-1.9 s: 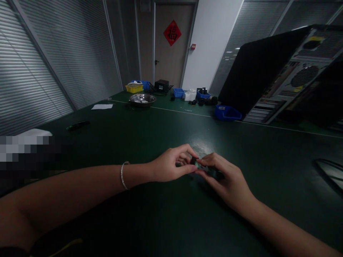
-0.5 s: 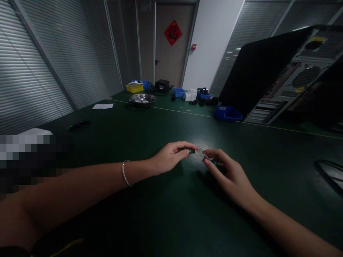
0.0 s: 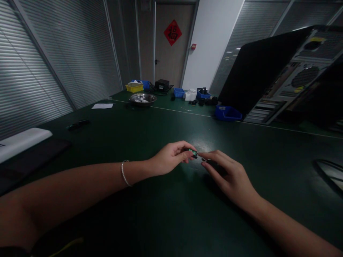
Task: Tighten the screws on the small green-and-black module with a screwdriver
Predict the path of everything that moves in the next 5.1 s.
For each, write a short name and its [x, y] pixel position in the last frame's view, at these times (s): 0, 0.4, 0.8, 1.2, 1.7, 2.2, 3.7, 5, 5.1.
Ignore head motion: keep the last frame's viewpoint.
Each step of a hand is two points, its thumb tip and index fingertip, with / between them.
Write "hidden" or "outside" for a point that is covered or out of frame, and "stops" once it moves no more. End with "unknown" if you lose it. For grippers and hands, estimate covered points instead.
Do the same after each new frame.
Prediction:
small screwdriver: [210, 162] [211, 166] [210, 165] [211, 166] [210, 164] [210, 166] [215, 165] [215, 175] [216, 173]
black module housing: [194, 156] [194, 160] [194, 155] [187, 148] [194, 155] [193, 159] [188, 178] [191, 165] [192, 162]
small green circuit board: [194, 153] [195, 157] [194, 156] [194, 154] [194, 153] [192, 156] [200, 179] [205, 178] [205, 175]
left hand: [194, 154]/[198, 151] [195, 157]/[198, 157] [195, 155]/[191, 147] [190, 150]/[195, 141] [193, 153]/[200, 153] [194, 162]/[202, 156] [198, 176]/[193, 167] [194, 179]/[199, 161] [195, 177]/[200, 158]
right hand: [206, 166]/[197, 156] [206, 169]/[195, 157] [205, 168]/[196, 157] [206, 168]/[196, 156] [206, 166]/[198, 158] [205, 168]/[197, 162] [206, 168]/[204, 169] [211, 183]/[204, 176] [211, 179]/[205, 172]

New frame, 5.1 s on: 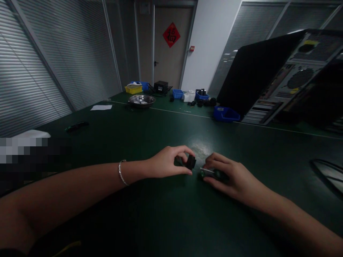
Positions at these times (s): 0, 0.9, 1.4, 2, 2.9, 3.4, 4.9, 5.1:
small screwdriver: [214, 173] [210, 172] [213, 174] [212, 162] [211, 167] stops
black module housing: [190, 163] [193, 165] [194, 164] [188, 155] [190, 160] [192, 160] [190, 155] [191, 159]
small green circuit board: [203, 175] [197, 167] [197, 165] [188, 154] [189, 158] [190, 157] [189, 152] [189, 156]
left hand: [193, 177]/[197, 158] [201, 180]/[201, 161] [197, 171]/[201, 163] [195, 161]/[197, 153] [194, 165]/[200, 159] [195, 164]/[200, 158] [193, 160]/[199, 153] [193, 162]/[199, 155]
right hand: [209, 180]/[203, 172] [202, 176]/[199, 170] [201, 175]/[197, 166] [206, 165]/[201, 154] [206, 170]/[196, 162] [205, 169]/[198, 163] [206, 168]/[196, 158] [206, 169]/[195, 161]

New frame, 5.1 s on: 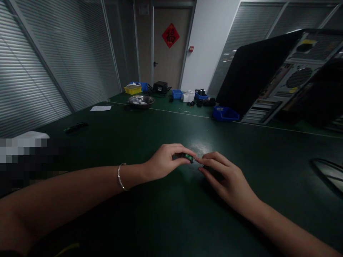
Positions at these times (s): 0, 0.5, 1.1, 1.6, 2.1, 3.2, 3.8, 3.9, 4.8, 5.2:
black module housing: [189, 159] [191, 160] [188, 174] [190, 174] [187, 181] [193, 166] [193, 167] [193, 168] [194, 165] [190, 158]
small green circuit board: [188, 156] [190, 156] [191, 166] [192, 173] [194, 183] [198, 167] [198, 168] [197, 168] [196, 166] [192, 156]
left hand: [191, 162]/[198, 156] [193, 164]/[198, 155] [191, 174]/[198, 177] [191, 176]/[200, 176] [193, 174]/[198, 173] [196, 182]/[200, 161] [198, 185]/[200, 162] [197, 184]/[200, 162] [196, 172]/[201, 162] [194, 163]/[198, 155]
right hand: [204, 170]/[194, 161] [203, 170]/[194, 161] [206, 165]/[199, 156] [204, 169]/[198, 163] [204, 172]/[199, 168] [203, 172]/[202, 169] [201, 174]/[200, 172] [201, 174]/[199, 171] [199, 176]/[195, 167] [203, 174]/[199, 164]

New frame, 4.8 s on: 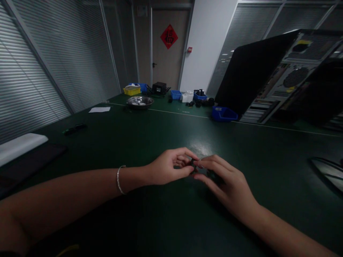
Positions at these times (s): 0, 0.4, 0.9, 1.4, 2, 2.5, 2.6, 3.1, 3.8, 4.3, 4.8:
small screwdriver: [211, 173] [213, 172] [209, 165] [208, 168] [209, 170] [202, 165] [202, 165] [200, 166] [205, 167] [206, 168] [211, 163]
black module housing: [193, 165] [189, 159] [185, 157] [188, 158] [190, 161] [186, 152] [186, 152] [187, 157] [188, 159] [189, 160] [185, 174]
small green circuit board: [195, 166] [190, 157] [184, 155] [186, 155] [189, 158] [186, 150] [186, 150] [187, 155] [188, 157] [188, 158] hidden
left hand: [195, 172]/[200, 162] [193, 164]/[197, 156] [190, 162]/[197, 155] [192, 165]/[195, 157] [194, 167]/[195, 157] [187, 151]/[193, 147] [185, 149]/[194, 148] [188, 166]/[195, 147] [192, 165]/[193, 155] [194, 167]/[194, 158] [193, 172]/[195, 179]
right hand: [198, 176]/[194, 168] [202, 174]/[198, 164] [204, 167]/[198, 155] [203, 170]/[193, 160] [202, 171]/[192, 160] [198, 170]/[190, 156] [198, 170]/[190, 155] [197, 175]/[191, 157] [201, 171]/[193, 163] [201, 171]/[193, 164] [206, 167]/[199, 158]

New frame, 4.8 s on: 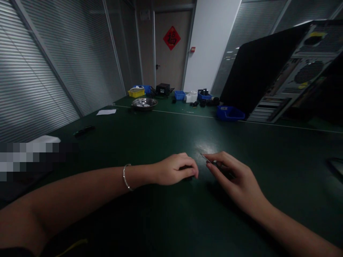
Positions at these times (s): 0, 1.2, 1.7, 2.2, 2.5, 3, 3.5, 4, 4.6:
small screwdriver: [215, 163] [217, 178] [219, 171] [216, 173] [215, 175] [216, 176] [216, 166] stops
black module housing: [189, 174] [192, 171] [198, 168] [197, 169] [197, 170] [199, 167] [195, 162] stops
small green circuit board: hidden [206, 183] [205, 168] [201, 170] [201, 171] [201, 168] [196, 162] [194, 157] [194, 159]
left hand: [198, 172]/[200, 179] [197, 191]/[198, 171] [202, 185]/[202, 162] [203, 190]/[203, 165] [201, 182]/[206, 167] [202, 175]/[205, 166] [199, 162]/[203, 159] [196, 164]/[201, 155] [198, 167]/[201, 158]
right hand: [210, 167]/[203, 158] [209, 187]/[213, 185] [209, 175]/[207, 168] [205, 178]/[202, 172] [204, 178]/[201, 172] [205, 179]/[200, 167] [210, 169]/[205, 159] [209, 170]/[201, 163] [209, 171]/[201, 165]

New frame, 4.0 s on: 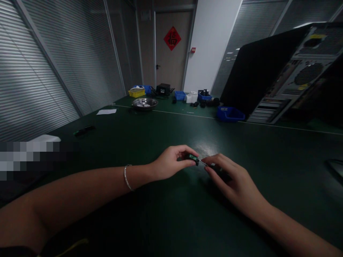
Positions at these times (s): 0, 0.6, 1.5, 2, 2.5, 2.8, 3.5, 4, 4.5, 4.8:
small screwdriver: [213, 167] [214, 169] [210, 168] [209, 168] [212, 170] [212, 170] [212, 169] [216, 166] [211, 174] [208, 182]
black module housing: [195, 161] [196, 163] [196, 159] [193, 159] [195, 162] [195, 161] [195, 160] [189, 176] stops
small green circuit board: [193, 158] [194, 160] [197, 155] [191, 155] [193, 159] [194, 158] [194, 157] [196, 167] [199, 178] [200, 180]
left hand: [196, 164]/[201, 156] [198, 168]/[201, 159] [196, 159]/[197, 152] [197, 165]/[194, 155] [200, 169]/[202, 159] [200, 166]/[202, 157] [200, 165]/[202, 157] [193, 172]/[197, 178] [198, 186]/[188, 171] [194, 197]/[186, 174]
right hand: [209, 170]/[201, 163] [209, 171]/[201, 166] [209, 171]/[196, 162] [209, 172]/[197, 163] [209, 173]/[198, 167] [208, 173]/[199, 166] [208, 171]/[200, 166] [210, 170]/[203, 164] [207, 181]/[195, 172] [205, 185]/[194, 180]

